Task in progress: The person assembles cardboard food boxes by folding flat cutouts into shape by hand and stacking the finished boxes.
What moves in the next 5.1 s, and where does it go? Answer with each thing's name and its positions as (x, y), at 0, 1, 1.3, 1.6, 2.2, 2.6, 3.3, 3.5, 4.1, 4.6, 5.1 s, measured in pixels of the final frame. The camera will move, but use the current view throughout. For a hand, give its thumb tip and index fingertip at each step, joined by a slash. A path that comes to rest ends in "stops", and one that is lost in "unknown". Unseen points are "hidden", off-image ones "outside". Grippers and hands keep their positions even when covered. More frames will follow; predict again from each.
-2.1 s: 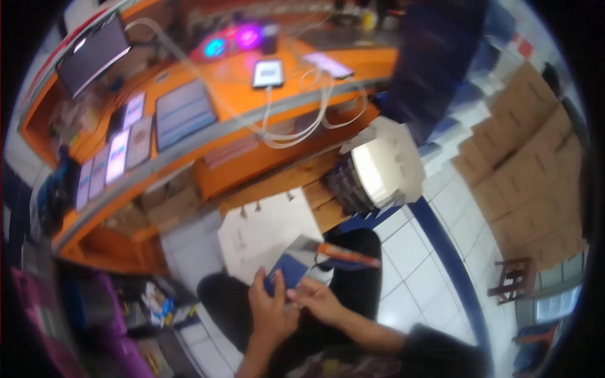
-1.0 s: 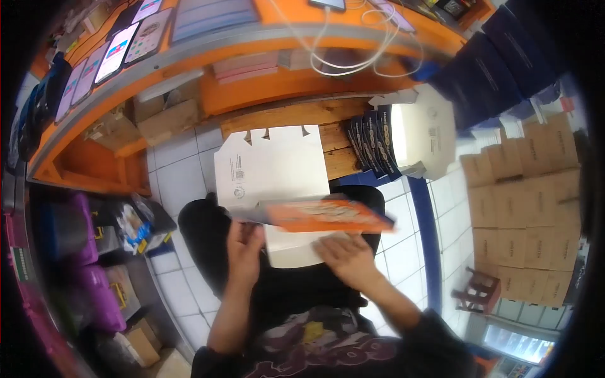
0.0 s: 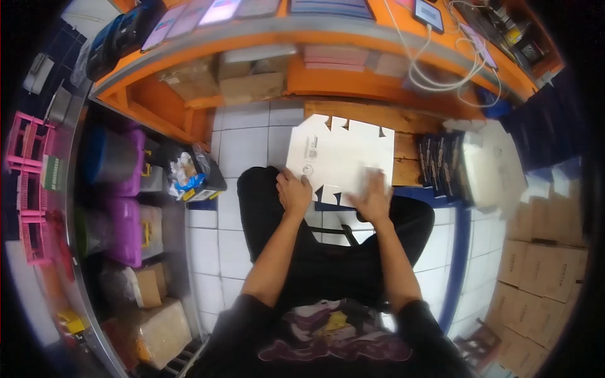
stack of flat white box cutouts: (341, 160) (347, 161) (355, 161) (342, 161) (343, 161) (342, 162) (354, 159) (352, 159) (344, 164) (357, 154) (358, 157)
left hand: (304, 177)/(283, 168) (295, 161)/(284, 162) (295, 158)/(294, 149) (297, 163)/(283, 155) (296, 162)/(287, 151) (296, 162)/(288, 151) (292, 149)/(285, 139) (298, 160)/(293, 152) (301, 158)/(296, 154) (302, 152)/(296, 134) (299, 149)/(291, 131)
right hand: (350, 197)/(371, 170) (386, 181)/(387, 171) (402, 188)/(401, 176) (386, 183)/(399, 174) (388, 179)/(390, 182) (387, 181)/(389, 184) (398, 180)/(403, 165) (392, 184)/(396, 171) (380, 174)/(388, 174) (400, 166)/(410, 152) (398, 171)/(400, 164)

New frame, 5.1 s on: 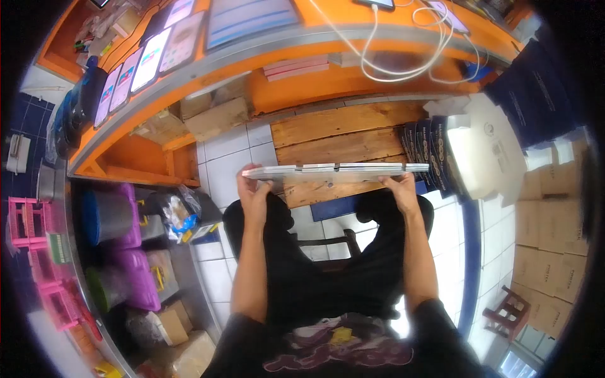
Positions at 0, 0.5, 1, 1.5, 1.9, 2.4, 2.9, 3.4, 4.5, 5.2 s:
stack of flat white box cutouts: (333, 174) (330, 184) (319, 174) (317, 170) (316, 166) (317, 163) (318, 163) (317, 164) (348, 194) (319, 187)
left hand: (268, 183)/(255, 165) (270, 185)/(263, 181) (273, 177)/(272, 177) (269, 178)/(256, 172) (316, 217)/(311, 192) (310, 199)/(309, 193) (313, 201)/(310, 192) (313, 198)/(312, 192) (278, 211)/(312, 189) (278, 173)/(271, 159)
right hand: (379, 178)/(380, 169) (376, 181)/(377, 174) (353, 189)/(371, 164) (343, 212)/(339, 202) (341, 197)/(342, 189) (359, 221)/(355, 201) (369, 202)/(364, 195) (363, 195)/(363, 186) (396, 190)/(392, 178) (381, 186)/(380, 176)

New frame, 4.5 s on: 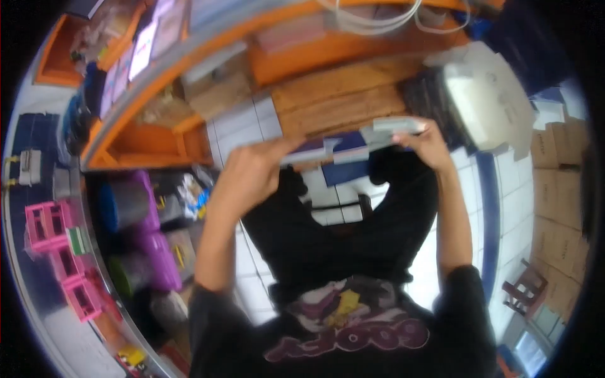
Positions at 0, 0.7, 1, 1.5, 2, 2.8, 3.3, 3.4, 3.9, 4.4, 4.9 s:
stack of flat white box cutouts: (340, 144) (321, 146) (326, 144) (331, 127) (329, 123) (329, 119) (329, 122) (328, 122) (329, 123) (332, 127) (342, 128)
left hand: (267, 163)/(298, 138) (277, 135)/(269, 122) (278, 134)/(276, 133) (294, 135)/(288, 134) (281, 155)/(270, 140) (297, 157)/(295, 154) (298, 163)/(298, 155) (300, 164)/(299, 156) (298, 155)/(292, 148) (301, 141)/(277, 140) (299, 136)/(293, 132)
right hand: (394, 140)/(390, 128) (382, 140)/(381, 130) (384, 136)/(384, 127) (333, 168)/(331, 138) (332, 160)/(325, 151) (331, 163)/(325, 150) (356, 159)/(349, 146) (355, 155)/(349, 148) (349, 149)/(353, 143) (353, 159)/(353, 155) (351, 151)/(348, 137)

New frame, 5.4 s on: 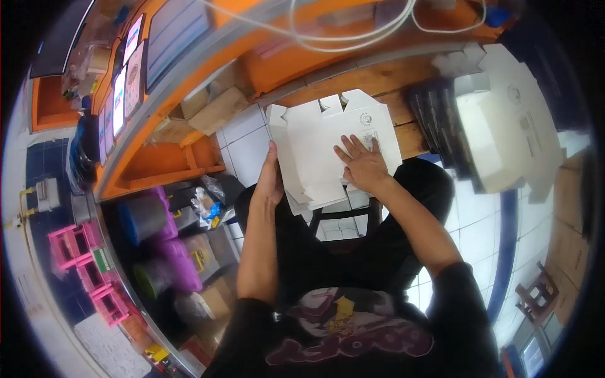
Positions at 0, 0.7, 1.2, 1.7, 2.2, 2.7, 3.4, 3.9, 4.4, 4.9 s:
stack of flat white box cutouts: (331, 146) (362, 144) (332, 138) (344, 137) (340, 140) stops
blue and orange cardboard food box: hidden hidden hidden hidden (331, 156) (323, 167) (350, 177) (342, 184) (333, 192) (323, 188)
left hand: (275, 142)/(294, 149) (356, 126)/(361, 142) (291, 168)/(286, 166) (305, 173)/(306, 172) (285, 195)/(287, 186) (284, 184)/(273, 171) (268, 174)/(258, 167) unknown
right hand: (348, 171)/(338, 149) (346, 169)/(334, 143) (365, 139)/(364, 117) (385, 157)/(374, 134) (333, 194)/(331, 181) (331, 170)/(338, 168) (329, 183)/(336, 181) unknown

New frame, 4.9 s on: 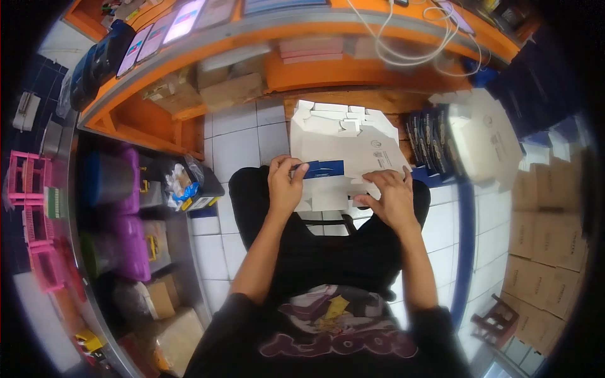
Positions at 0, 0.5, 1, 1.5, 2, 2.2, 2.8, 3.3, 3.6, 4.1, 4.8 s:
blue and orange cardboard food box: (348, 159) (353, 147) (335, 164) (357, 226) (338, 205) (349, 217) (369, 195) (362, 187) (384, 189) (378, 229) (468, 157)
left hand: (304, 166)/(300, 164) (333, 183)/(329, 180) (337, 214)/(335, 205) (310, 204)/(322, 195) (316, 214)/(321, 208) (336, 222)/(328, 198) (341, 233)/(344, 208) (338, 215)/(340, 186) (343, 223)/(333, 191) (350, 231)/(351, 220) (332, 206)/(332, 182)
right hand: (366, 187)/(369, 183) (362, 188)/(358, 178) (357, 191)/(366, 177) (392, 216)/(369, 204) (365, 216)/(376, 212) (342, 216)/(341, 215) (370, 193)/(362, 192) (354, 205)/(342, 200) (350, 212)/(342, 205) (340, 236)/(338, 222) (448, 189)/(445, 168)

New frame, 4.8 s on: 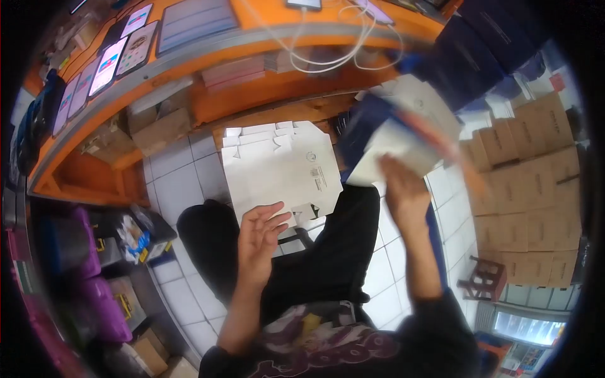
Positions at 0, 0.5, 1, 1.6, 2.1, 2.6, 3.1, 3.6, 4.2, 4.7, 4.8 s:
blue and orange cardboard food box: (402, 146) (418, 123) (419, 118) stops
blue and orange cardboard food box: (281, 180) (281, 180) (281, 180) (268, 182) (262, 182) (259, 178) (255, 182) (253, 189) (281, 166) (269, 170) (267, 177)
left hand: (273, 231)/(269, 207) (244, 232)/(242, 222) (241, 230)/(244, 227) (252, 213)/(233, 211) (245, 212)/(238, 204) (238, 204)/(236, 196) (237, 199)/(232, 194) (252, 207)/(248, 202) (272, 213)/(268, 210) (289, 233)/(287, 228) (283, 233)/(277, 225)
right hand: (388, 182)/(381, 163) (417, 145)/(443, 133) (419, 168)/(406, 162) (282, 229)/(273, 208) (283, 229)/(274, 207) (286, 194)/(288, 197) (282, 191)/(286, 192) (277, 210)/(279, 203) (305, 201)/(305, 198) (309, 200)/(309, 186) (313, 204)/(317, 187)

